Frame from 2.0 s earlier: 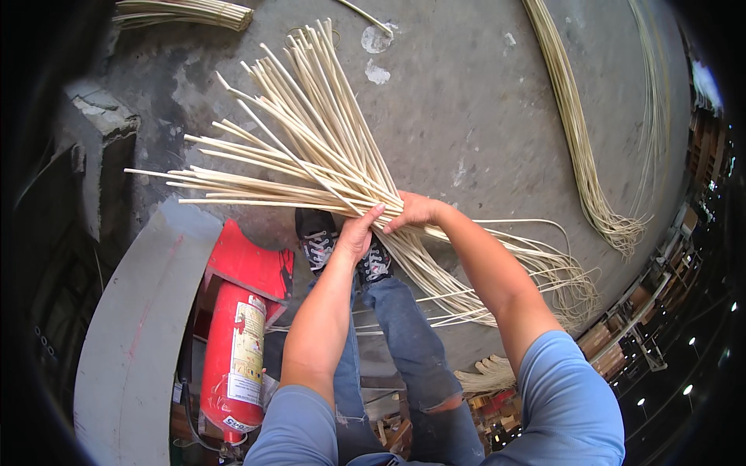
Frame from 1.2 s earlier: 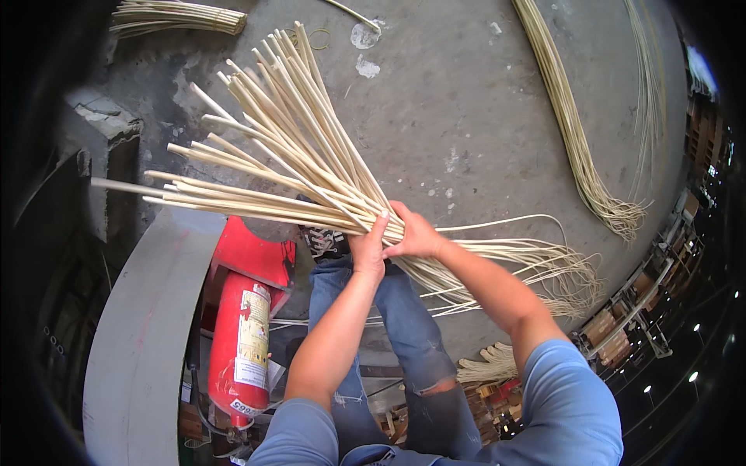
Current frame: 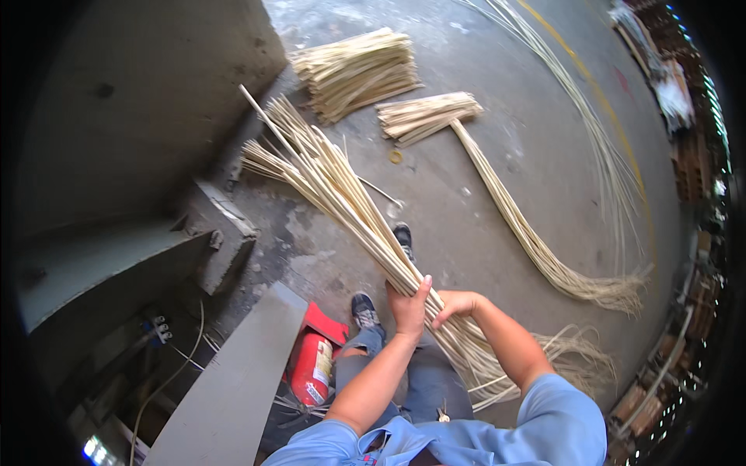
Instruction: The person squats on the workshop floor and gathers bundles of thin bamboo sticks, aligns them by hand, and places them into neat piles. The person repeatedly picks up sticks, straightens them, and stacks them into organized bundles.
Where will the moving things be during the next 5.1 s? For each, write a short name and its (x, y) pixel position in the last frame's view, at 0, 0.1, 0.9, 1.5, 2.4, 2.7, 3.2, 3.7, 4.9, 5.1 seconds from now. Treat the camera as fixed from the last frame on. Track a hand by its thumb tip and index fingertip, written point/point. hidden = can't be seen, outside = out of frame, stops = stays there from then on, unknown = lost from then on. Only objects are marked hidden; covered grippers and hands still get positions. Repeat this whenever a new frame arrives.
bundle of long thin bamboo sticks: (408, 280) (400, 272) (442, 230) (398, 223) (332, 204) (319, 197) (260, 168) (276, 159) (318, 191) (319, 190)
left hand: (427, 277)/(401, 266) (418, 265)/(396, 259) (356, 227)/(342, 242) (407, 210)/(379, 207) (323, 181)/(317, 184) (316, 178)/(312, 182) (247, 145)/(249, 153) (266, 136)/(269, 141) (276, 176)/(279, 177) (274, 170)/(277, 168)
right hand: (431, 327)/(418, 316) (426, 317)/(411, 307) (445, 254)/(423, 240) (408, 256)/(401, 248) (340, 228)/(337, 231) (333, 228)/(334, 231) (253, 172)/(255, 176) (274, 176)/(277, 176) (327, 217)/(320, 214) (326, 216)/(318, 212)

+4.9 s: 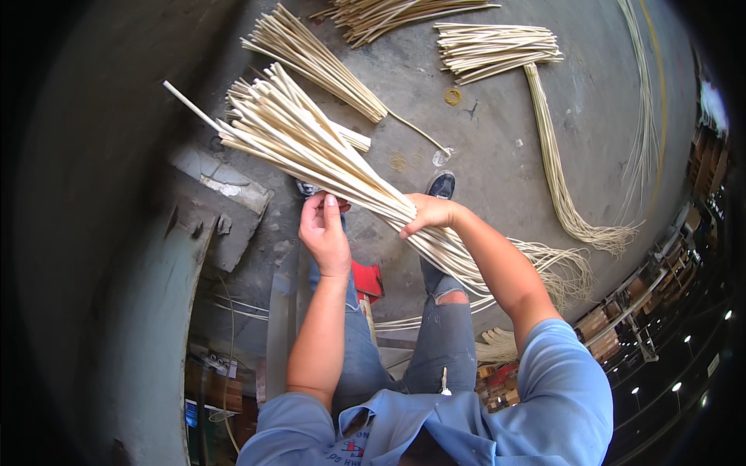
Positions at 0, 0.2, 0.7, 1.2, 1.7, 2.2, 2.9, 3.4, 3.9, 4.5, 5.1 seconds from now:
bundle of long thin bamboo sticks: (390, 205) (394, 209) (396, 209) (393, 216) (386, 217) (392, 214) (381, 220) (368, 196) (278, 143) (319, 130) (339, 168)
left hand: (328, 196)/(329, 191) (326, 194)/(327, 182) (323, 192)/(316, 179) (366, 224)/(359, 210) (384, 232)/(340, 221) (380, 182)/(357, 167) (363, 192)/(353, 177) (347, 166)/(330, 161) (235, 86)/(242, 89) (260, 82)/(270, 85) (313, 133)/(303, 131)
right hand: (402, 239)/(383, 215) (402, 241)/(381, 215) (401, 244)/(378, 214) (405, 245)/(379, 216) (397, 246)/(380, 219) (395, 237)/(394, 200) (390, 246)/(383, 225) (373, 231)/(371, 199) (249, 137)/(254, 131) (279, 130)/(283, 118) (324, 181)/(329, 163)

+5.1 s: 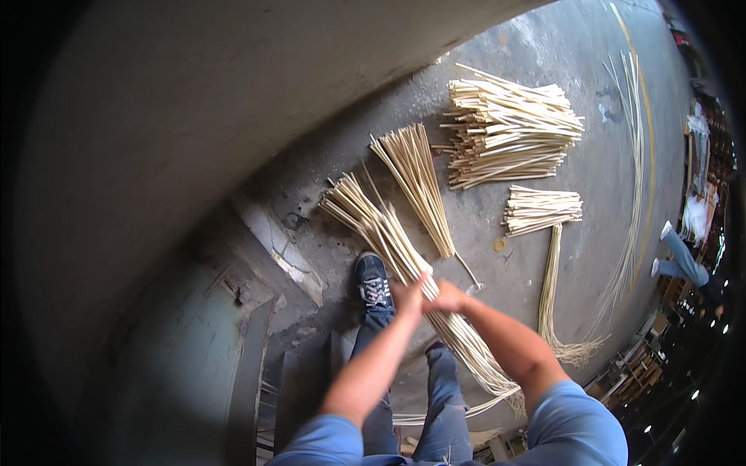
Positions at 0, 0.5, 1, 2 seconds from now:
bundle of long thin bamboo sticks: (434, 301) (417, 276) (495, 365) (471, 331)
left hand: (424, 267)/(409, 258) (386, 187)/(379, 184) (503, 344)/(490, 326) (474, 316)/(463, 303)
right hand: (419, 308)/(416, 288) (381, 246)/(383, 235) (479, 369)/(475, 350) (457, 341)/(453, 323)

